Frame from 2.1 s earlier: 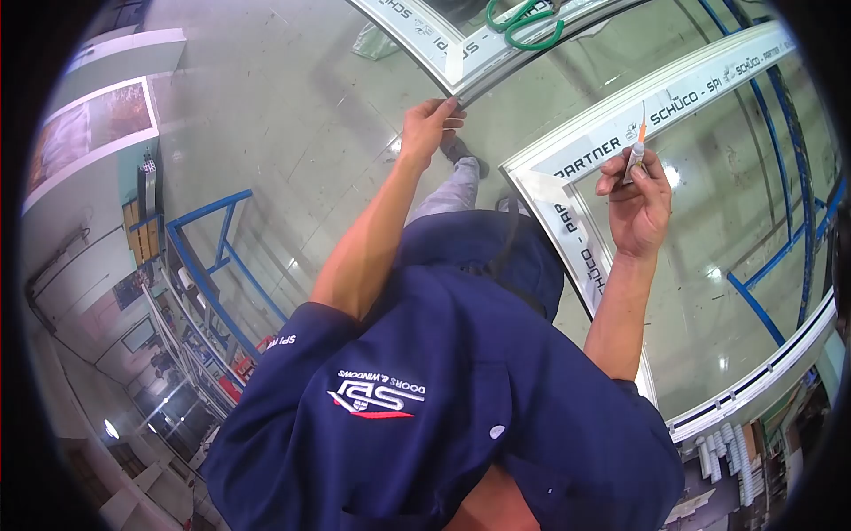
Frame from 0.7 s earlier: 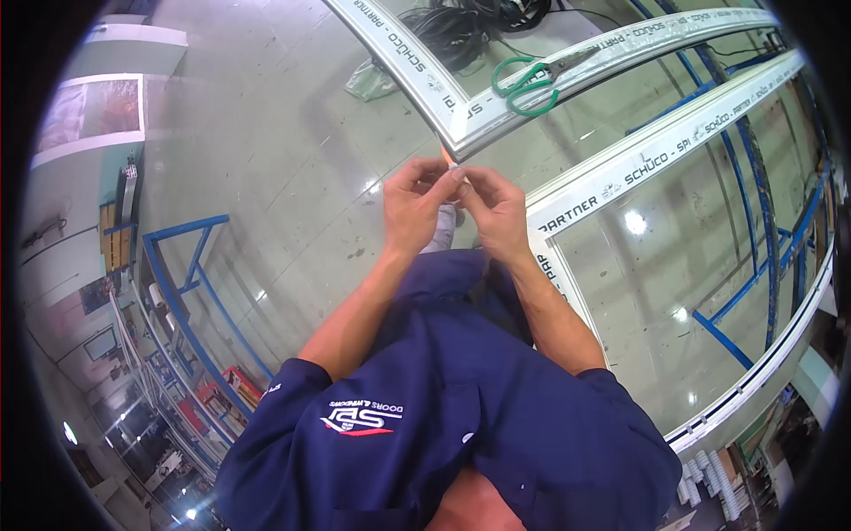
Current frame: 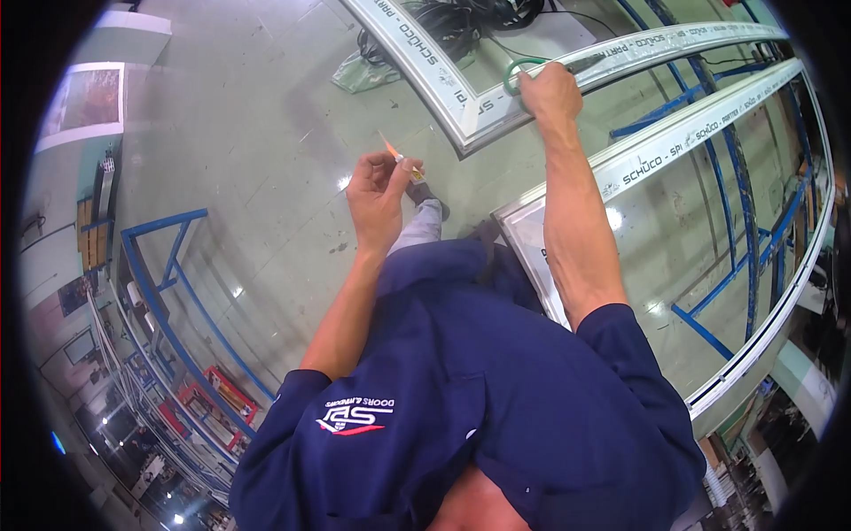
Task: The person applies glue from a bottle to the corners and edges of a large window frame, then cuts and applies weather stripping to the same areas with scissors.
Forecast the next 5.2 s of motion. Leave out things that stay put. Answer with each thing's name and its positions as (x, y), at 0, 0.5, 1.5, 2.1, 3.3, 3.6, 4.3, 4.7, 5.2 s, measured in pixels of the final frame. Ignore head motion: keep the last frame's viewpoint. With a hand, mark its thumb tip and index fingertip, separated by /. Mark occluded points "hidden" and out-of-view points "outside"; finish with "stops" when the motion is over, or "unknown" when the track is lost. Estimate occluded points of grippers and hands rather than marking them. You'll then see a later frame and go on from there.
small glue tube with orange nozzle: (403, 162) (388, 170) (404, 122) (358, 68) (394, 172) (431, 186) (460, 202) (438, 226) (431, 238)
green-handled scissors: (551, 73) (562, 121) (483, 221) (420, 326) (483, 253) (524, 279) (604, 299) (609, 310) (608, 330)
left hand: (406, 161)/(401, 159) (387, 169)/(385, 164) (406, 119)/(398, 105) (361, 69)/(370, 61) (419, 161)/(418, 163) (464, 181)/(465, 181) (487, 182)/(487, 178) (467, 207)/(469, 201) (451, 222)/(452, 215)
right hand: (521, 76)/(547, 79) (545, 125)/(543, 120) (461, 230)/(480, 223) (418, 313)/(413, 338) (466, 257)/(479, 252) (501, 273)/(525, 275) (596, 299)/(589, 304) (600, 314)/(599, 319) (598, 333)/(602, 338)

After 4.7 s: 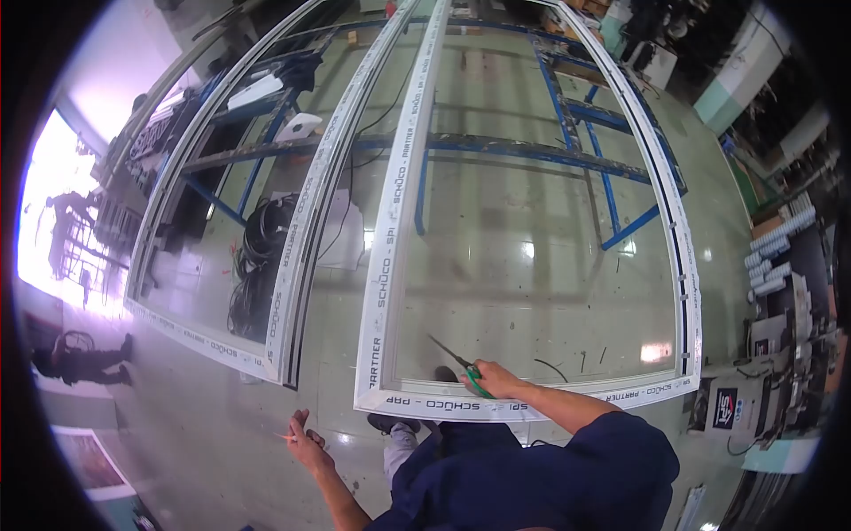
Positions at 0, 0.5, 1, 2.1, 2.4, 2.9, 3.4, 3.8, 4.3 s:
small glue tube with orange nozzle: (293, 438) (307, 445) (300, 447) (290, 407) (288, 407) (285, 414) (282, 411) stops
green-handled scissors: (468, 368) (496, 373) (382, 387) (330, 398) (329, 397) (323, 399) stops
left hand: (292, 418)/(300, 412) (306, 430)/(308, 425) (298, 428)/(299, 425) (292, 394)/(295, 393) (292, 394)/(297, 393) (287, 399)/(290, 398) (277, 394)/(287, 390) stops
right hand: (462, 379)/(478, 377) (488, 385)/(504, 380) (380, 410)/(386, 398) (321, 402)/(346, 404) (319, 403)/(347, 403) (311, 403)/(342, 406) stops

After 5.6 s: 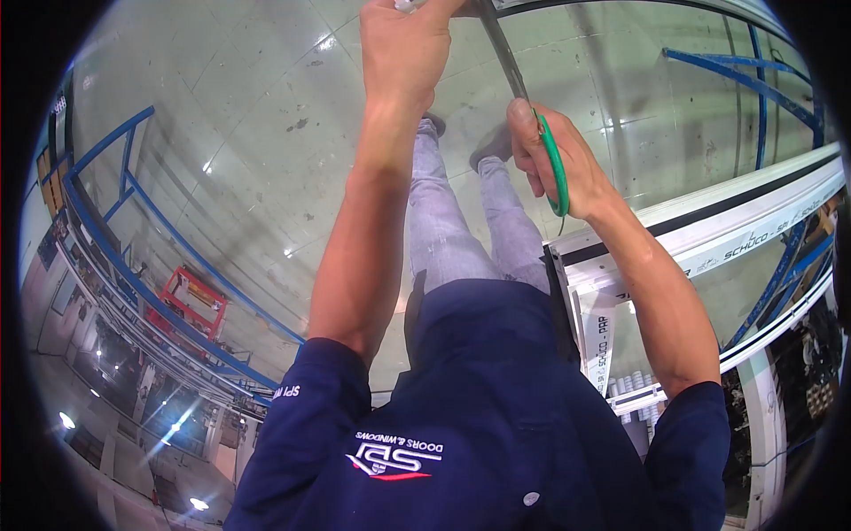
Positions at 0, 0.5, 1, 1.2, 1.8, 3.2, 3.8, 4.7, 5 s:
small glue tube with orange nozzle: (404, 5) (404, 4) (350, 25) (381, 13) (402, 10) (404, 3) (406, 3) (404, 3) hidden
green-handled scissors: (529, 109) (528, 109) (495, 144) (503, 147) (531, 112) (529, 105) stops
right hand: (516, 98)/(533, 155) (510, 103)/(534, 158) (476, 162)/(529, 164) (487, 164)/(535, 164) (516, 101)/(525, 149) (516, 93)/(524, 149) (511, 98)/(527, 149) stops

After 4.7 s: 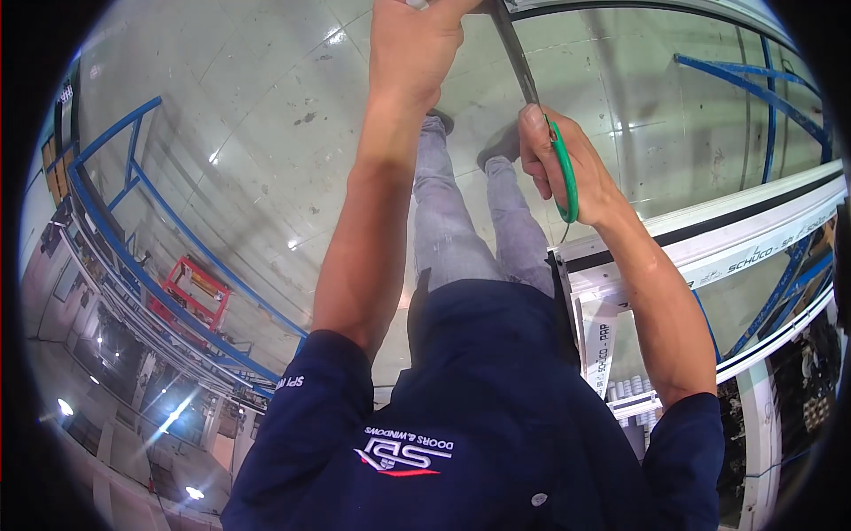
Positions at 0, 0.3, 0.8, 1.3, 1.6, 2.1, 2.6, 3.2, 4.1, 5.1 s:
small glue tube with orange nozzle: (416, 3) hidden hidden hidden hidden (413, 8) (417, 22) (418, 16) (413, 29) (425, 12)
green-handled scissors: (540, 112) (539, 112) (539, 113) (539, 117) (530, 120) (525, 157) (534, 147) (536, 139) (539, 137) (539, 128)
right hand: (523, 104)/(538, 157) (523, 106)/(538, 160) (522, 106)/(539, 163) (519, 110)/(542, 164) (501, 126)/(541, 170) (510, 176)/(551, 179) (520, 167)/(550, 163) (520, 160)/(549, 152) (522, 161)/(551, 144) (520, 146)/(570, 162)

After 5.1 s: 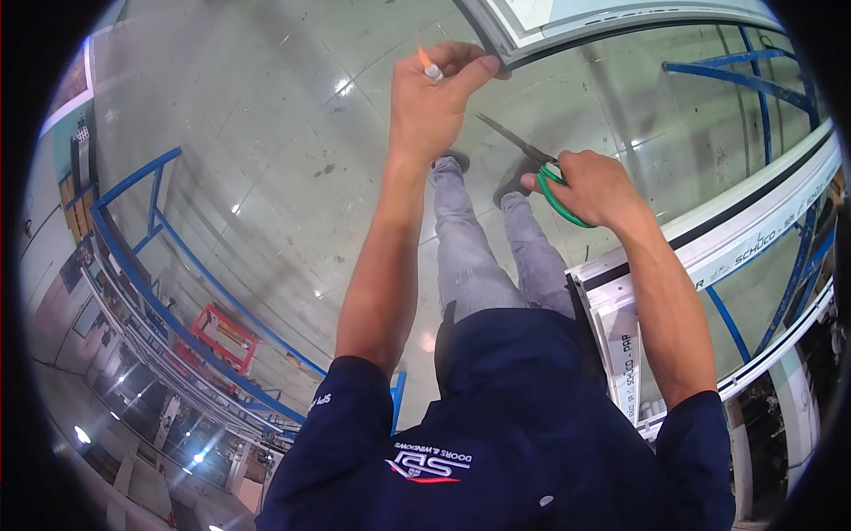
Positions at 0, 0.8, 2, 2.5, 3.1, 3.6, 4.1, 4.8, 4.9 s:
small glue tube with orange nozzle: (432, 70) (424, 49) (427, 42) (434, 72) (430, 80) (427, 64) (437, 63) stops
green-handled scissors: (543, 162) (573, 168) (559, 174) (552, 169) (553, 170) (555, 170) (555, 169) (574, 174) (584, 168)
left hand: (495, 63)/(492, 59) (489, 57)/(477, 50) (500, 53)/(475, 23) (497, 66)/(487, 43) (497, 67)/(487, 52) (495, 61)/(486, 62) (498, 64)/(488, 66) (492, 67)/(485, 74) (494, 67)/(486, 73)
right hand: (528, 180)/(574, 188) (560, 188)/(601, 199) (547, 196)/(584, 194) (545, 201)/(584, 192) (544, 199)/(585, 191) (546, 196)/(586, 188) (545, 197)/(586, 186) (567, 199)/(603, 195) (574, 194)/(605, 195)

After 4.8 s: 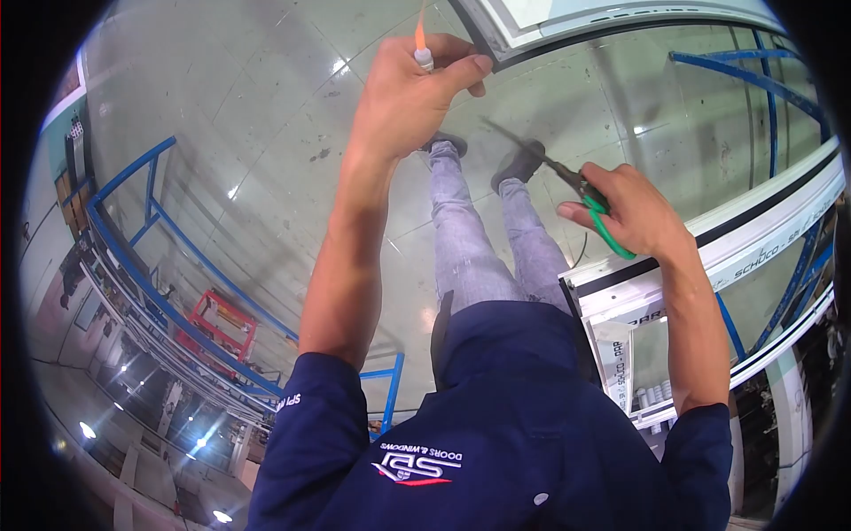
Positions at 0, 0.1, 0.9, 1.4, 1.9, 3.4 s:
right hand: (563, 207)/(602, 202) (570, 201)/(603, 202) (565, 187)/(586, 196) (568, 188)/(587, 196) (567, 190)/(582, 194) (571, 192)/(593, 201)

